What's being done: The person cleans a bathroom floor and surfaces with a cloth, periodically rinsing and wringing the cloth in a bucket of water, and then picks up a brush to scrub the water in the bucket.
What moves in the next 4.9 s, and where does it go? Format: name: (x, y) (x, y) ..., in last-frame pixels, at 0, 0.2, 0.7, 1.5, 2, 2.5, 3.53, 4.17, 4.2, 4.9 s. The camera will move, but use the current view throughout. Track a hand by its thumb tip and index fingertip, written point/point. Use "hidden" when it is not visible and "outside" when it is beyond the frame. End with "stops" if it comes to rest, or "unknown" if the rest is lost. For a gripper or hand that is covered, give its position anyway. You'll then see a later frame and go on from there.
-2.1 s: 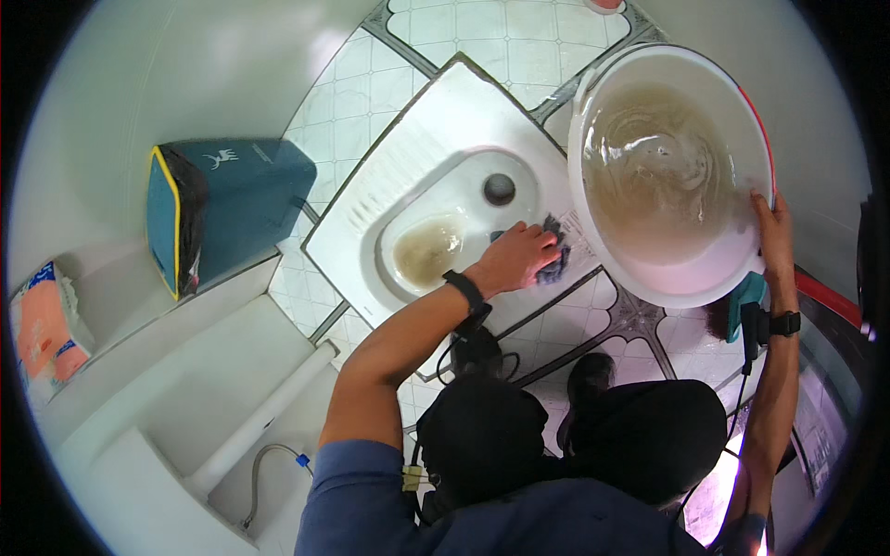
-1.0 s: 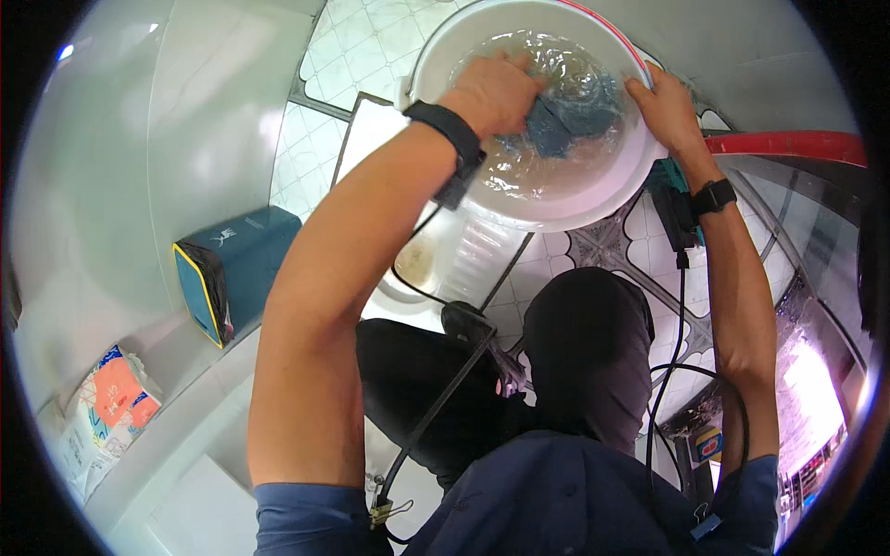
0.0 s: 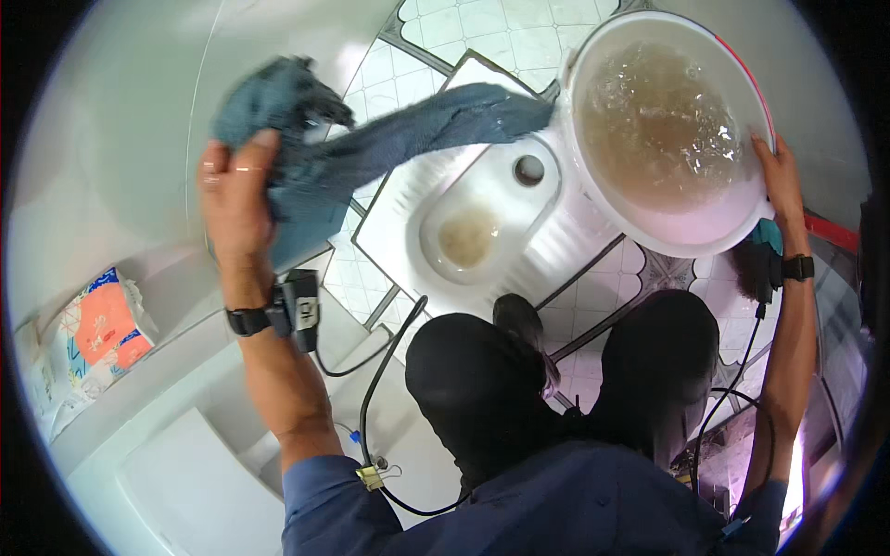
white plastic bucket with red-grip handle: (667, 133) (674, 136) (692, 148) (710, 152) (698, 146) (690, 141) (672, 141) (649, 138) (649, 136) (660, 158)
blue-gray cleaning cloth: (334, 146) (380, 143) (427, 167) (485, 96) (392, 210) (461, 107) (547, 281) (397, 46) (395, 47) (420, 12)
left hand: (262, 136)/(260, 116) (353, 142)/(345, 143) (444, 198)/(406, 183) (487, 130)/(471, 103) (400, 235)/(380, 225) (478, 140)/(459, 116) (522, 291)/(534, 282) (392, 56)/(382, 50) (393, 48)/(382, 44) (423, 25)/(393, 19)
right hand: (755, 135)/(752, 128) (761, 139)/(757, 134) (770, 149)/(767, 145) (774, 151)/(773, 145) (770, 146)/(769, 145) (766, 143)/(760, 141) (755, 144)/(751, 146) (738, 138)/(736, 133) (740, 140)/(738, 135) (751, 154)/(747, 151)

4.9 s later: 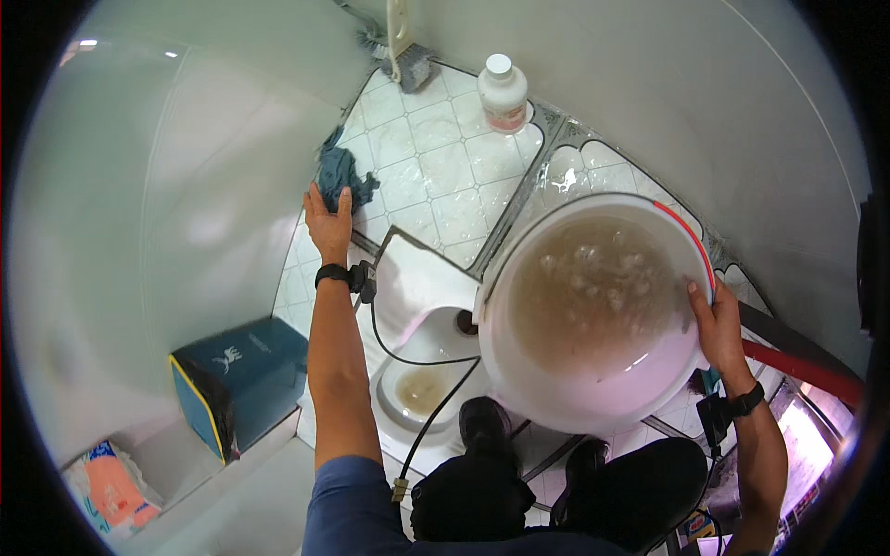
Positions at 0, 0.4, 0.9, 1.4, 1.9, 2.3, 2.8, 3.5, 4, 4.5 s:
white plastic bucket with red-grip handle: (595, 313) (604, 328) (598, 319) (588, 302) (587, 294) (585, 298) (589, 311) (596, 314) (600, 305) (602, 300)
blue-gray cleaning cloth: (341, 174) (365, 101) (429, 147) (461, 308) (558, 279) (574, 309) (598, 311) (601, 311) (606, 296) (609, 291)
pair of long-handled scrub brushes: (399, 49) (399, 49) (399, 49) (399, 49) (399, 49) (399, 49) (339, 12) (314, 36) (232, 302) (235, 307)
left hand: (346, 191)/(316, 183) (380, 114)/(355, 101) (443, 183)/(427, 155) (464, 313)/(465, 284) (530, 326)/(538, 272) (532, 132)/(528, 89) outside (336, 24)/(327, 31) (198, 299)/(207, 302) (205, 307)/(220, 317)
right hand: (693, 285)/(688, 274) (698, 293)/(695, 287) (693, 289)/(689, 281) (684, 275)/(680, 260) (679, 263)/(676, 253) (675, 269)/(676, 257) (684, 279)/(682, 278) (684, 283)/(684, 280) (688, 277)/(684, 273) (692, 274)/(687, 273)

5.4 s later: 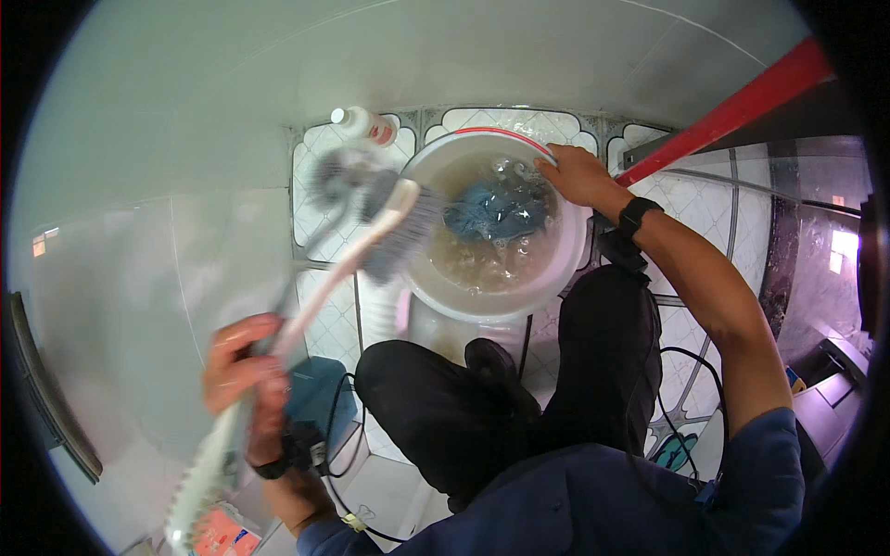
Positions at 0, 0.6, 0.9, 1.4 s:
pair of long-handled scrub brushes: (296, 322) (411, 261) (448, 276) (479, 297)
left hand: (281, 371)/(277, 353) (447, 257)/(453, 247) (466, 266)/(475, 253) (482, 285)/(492, 270)

